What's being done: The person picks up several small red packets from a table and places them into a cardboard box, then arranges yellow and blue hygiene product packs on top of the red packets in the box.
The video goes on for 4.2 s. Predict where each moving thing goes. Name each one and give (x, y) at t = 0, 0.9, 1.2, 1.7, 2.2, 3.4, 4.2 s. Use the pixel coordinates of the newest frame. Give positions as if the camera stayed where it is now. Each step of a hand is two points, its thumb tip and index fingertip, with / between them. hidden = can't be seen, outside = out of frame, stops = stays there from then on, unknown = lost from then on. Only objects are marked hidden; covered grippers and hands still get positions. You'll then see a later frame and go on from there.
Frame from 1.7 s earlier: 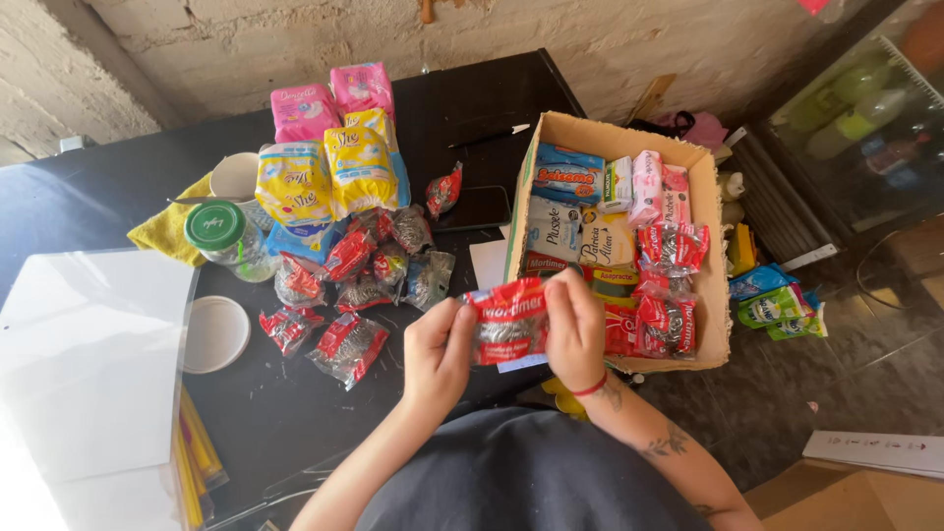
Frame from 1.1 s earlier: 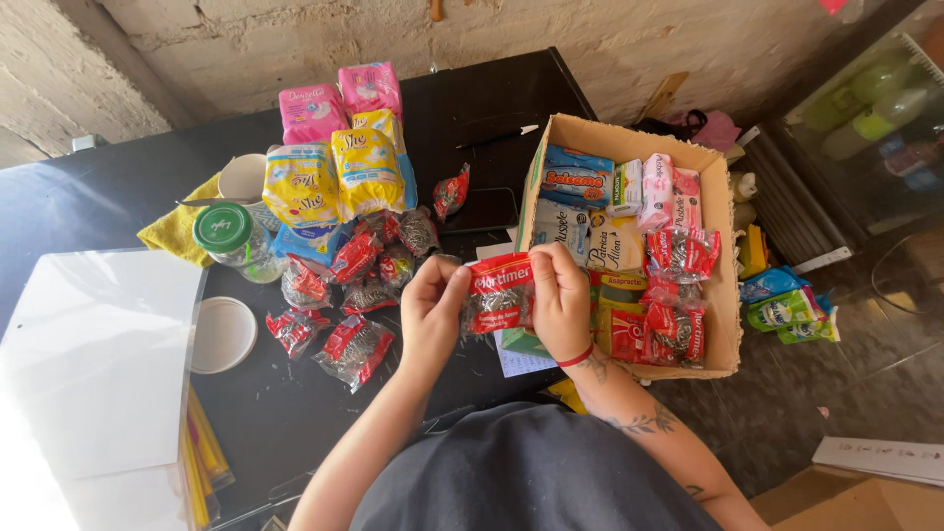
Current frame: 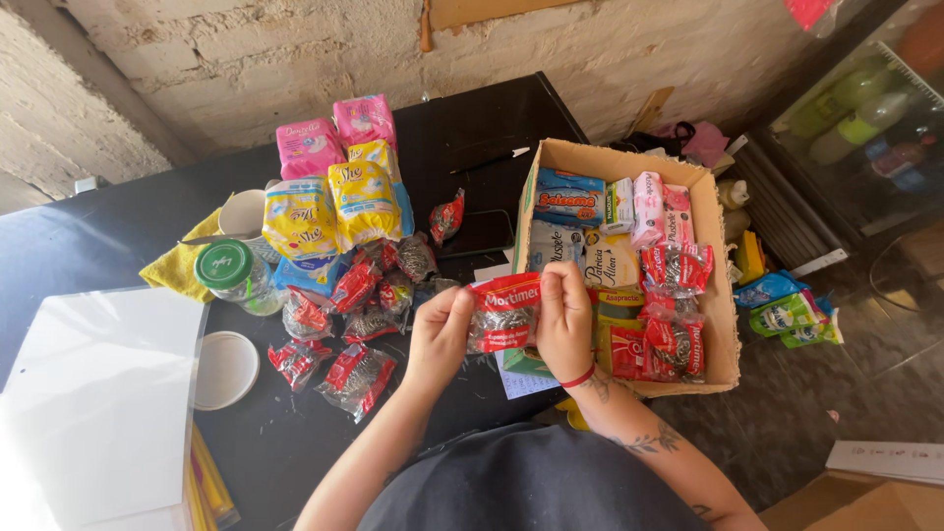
red steel scourer packet: (504, 313) (473, 292) (477, 299) (546, 317) (635, 257) (618, 293) (616, 286)
red steel scourer packet: (357, 379) (357, 379) (357, 379) (357, 379) (357, 379) (356, 376) (509, 385)
left hand: (469, 290)/(469, 329) (432, 287)/(461, 304) (427, 301)/(455, 331) (516, 328)/(480, 304) (458, 316)/(456, 315) (378, 400)/(340, 372) (507, 391)/(505, 367)
right hand: (555, 269)/(541, 286) (532, 317)/(508, 293) (515, 305)/(510, 292) (586, 311)/(592, 323) (647, 270)/(641, 260) (626, 311)/(624, 282) (521, 372)/(523, 367)

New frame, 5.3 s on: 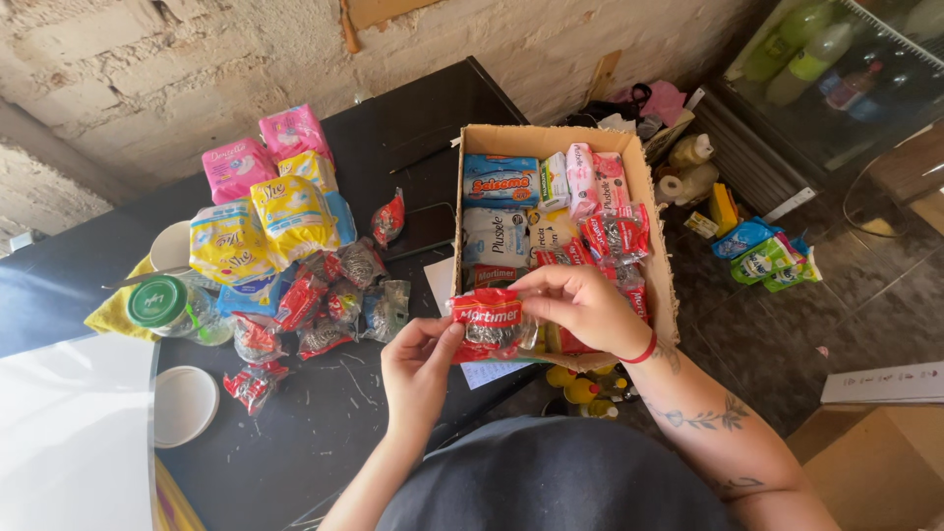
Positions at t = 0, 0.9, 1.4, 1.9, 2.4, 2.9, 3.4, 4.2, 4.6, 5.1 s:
red steel scourer packet: (490, 324) (557, 305) (568, 323) (565, 317) (566, 321) stops
red steel scourer packet: (301, 296) (301, 296) (301, 296) (301, 296) (301, 296) (386, 326) (505, 328) (543, 309) stops
left hand: (466, 328)/(463, 329) (503, 333)/(499, 302) (495, 333)/(497, 322) (450, 351)/(456, 354) (305, 328)/(268, 306) (382, 348)/(362, 324) (473, 331)/(473, 339) (509, 312)/(513, 325) (514, 322)/(503, 307) (517, 319)/(506, 304)
right hand: (517, 303)/(505, 288) (574, 294)/(560, 268) (592, 339)/(578, 309) (591, 315)/(585, 296) (488, 350)/(485, 328) (457, 326)/(447, 295) (524, 287)/(512, 286) (592, 267)/(579, 278) stops

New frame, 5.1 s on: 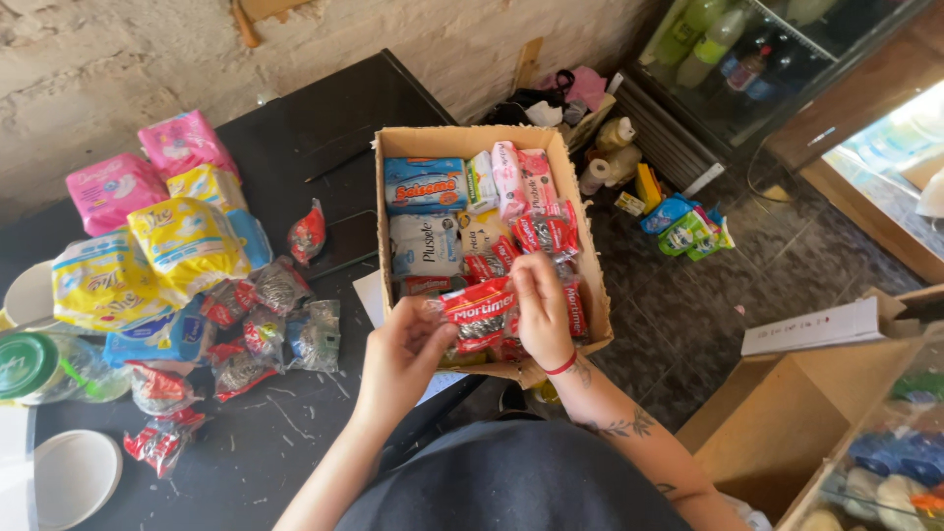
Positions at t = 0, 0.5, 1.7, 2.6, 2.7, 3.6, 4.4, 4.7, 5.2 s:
red steel scourer packet: (478, 314) (465, 305) (464, 282) (476, 228) stops
red steel scourer packet: (164, 440) (164, 440) (164, 440) (164, 440) (164, 440) (164, 440) (170, 466) (263, 389) (415, 306)
left hand: (452, 330)/(439, 315) (436, 316)/(423, 304) (432, 315)/(419, 266) (461, 326)/(462, 311) (456, 324)/(461, 310) (191, 436)/(176, 426) (156, 475)/(172, 464) (284, 418)/(254, 393) (404, 347)/(379, 304)
right hand: (523, 264)/(512, 275) (504, 283)/(498, 280) (499, 296)/(481, 290) (485, 197)/(475, 194) (493, 217)/(467, 210) (490, 266)/(469, 208) (462, 366)/(442, 341) (391, 396)/(363, 342) (442, 321)/(430, 307)

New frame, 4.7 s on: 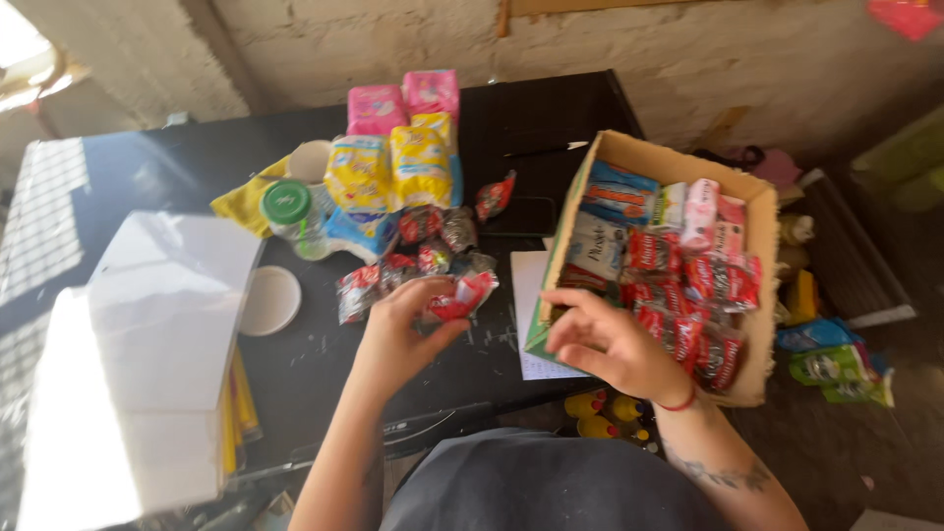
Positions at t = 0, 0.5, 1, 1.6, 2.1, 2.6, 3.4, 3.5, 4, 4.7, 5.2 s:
red steel scourer packet: (462, 295) (599, 289) (650, 345) (662, 287) (670, 314) (664, 310) (669, 294) (666, 291) (676, 283) (632, 229) (595, 233)
left hand: (467, 325)/(455, 295) (587, 315)/(585, 269) (630, 341)/(595, 331) (627, 293)/(616, 287) (634, 298)/(633, 315) (633, 290)/(626, 311) (623, 295)/(617, 329) (624, 291)/(621, 327) (629, 282)/(626, 316) (667, 321)/(651, 329) (658, 298)/(625, 330)
right hand: (557, 350)/(544, 298) (615, 312)/(610, 296) (655, 318)/(657, 327) (711, 280)/(684, 262) (704, 300)/(697, 299) (696, 293)/(692, 325) (709, 289)/(698, 317) (707, 292)/(699, 318) (717, 283)/(700, 304) (637, 201)/(628, 202) (611, 242)/(600, 234)

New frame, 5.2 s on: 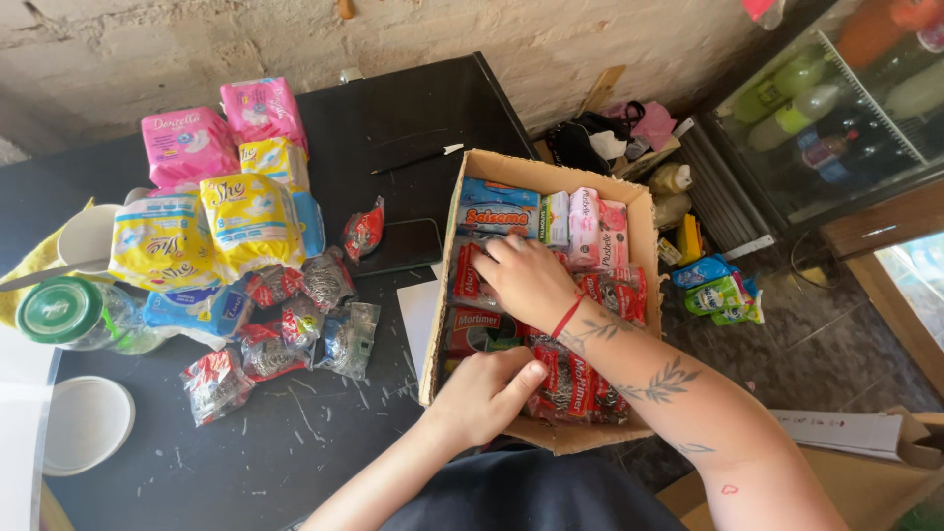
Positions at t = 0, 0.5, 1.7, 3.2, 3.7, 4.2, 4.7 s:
red steel scourer packet: (215, 383) (215, 383) (345, 367) (513, 301) (497, 265) (501, 284) (482, 277)
left hand: (545, 364)/(519, 396) (402, 454)/(441, 453) (291, 389)/(292, 350) (493, 304)/(484, 279) (476, 293)/(462, 284) (474, 288)/(479, 302) (456, 288)/(466, 298)
right hand: (497, 272)/(485, 265) (493, 258)/(488, 252) (306, 382)/(313, 366) (516, 249)/(509, 263) (534, 252)/(543, 290) (540, 258)/(541, 268) (521, 248)/(532, 265)

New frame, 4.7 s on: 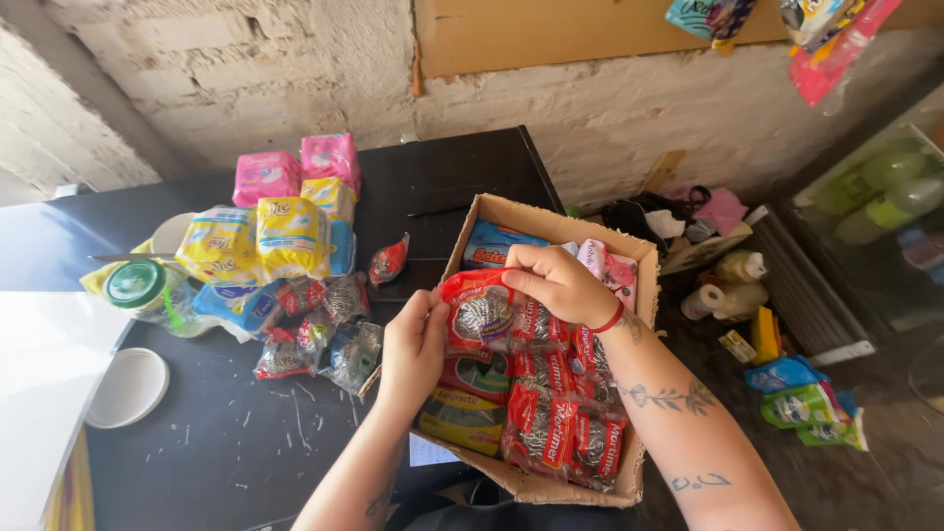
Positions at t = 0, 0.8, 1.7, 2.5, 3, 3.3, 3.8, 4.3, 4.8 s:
red steel scourer packet: (481, 311) (487, 295) (489, 298) (474, 304) (472, 304) (499, 268) (480, 275) (475, 279) (476, 282)
red steel scourer packet: (282, 354) (282, 354) (282, 354) (282, 354) (282, 354) (282, 354) (282, 354) (283, 353) (260, 355)
left hand: (440, 307)/(448, 318) (458, 321)/(441, 277) (514, 351)/(482, 282) (476, 336)/(426, 269) (466, 334)/(470, 315) (471, 332)/(471, 318) (351, 386)/(353, 385) (303, 388)/(287, 348) (226, 371)/(228, 339)
right hand: (501, 274)/(512, 293) (514, 254)/(527, 286) (491, 300)/(497, 312) (489, 278)/(518, 294) (518, 262)/(479, 265) (514, 257)/(524, 233) (489, 275)/(489, 261) (489, 285)/(484, 273) (463, 277)/(454, 257)

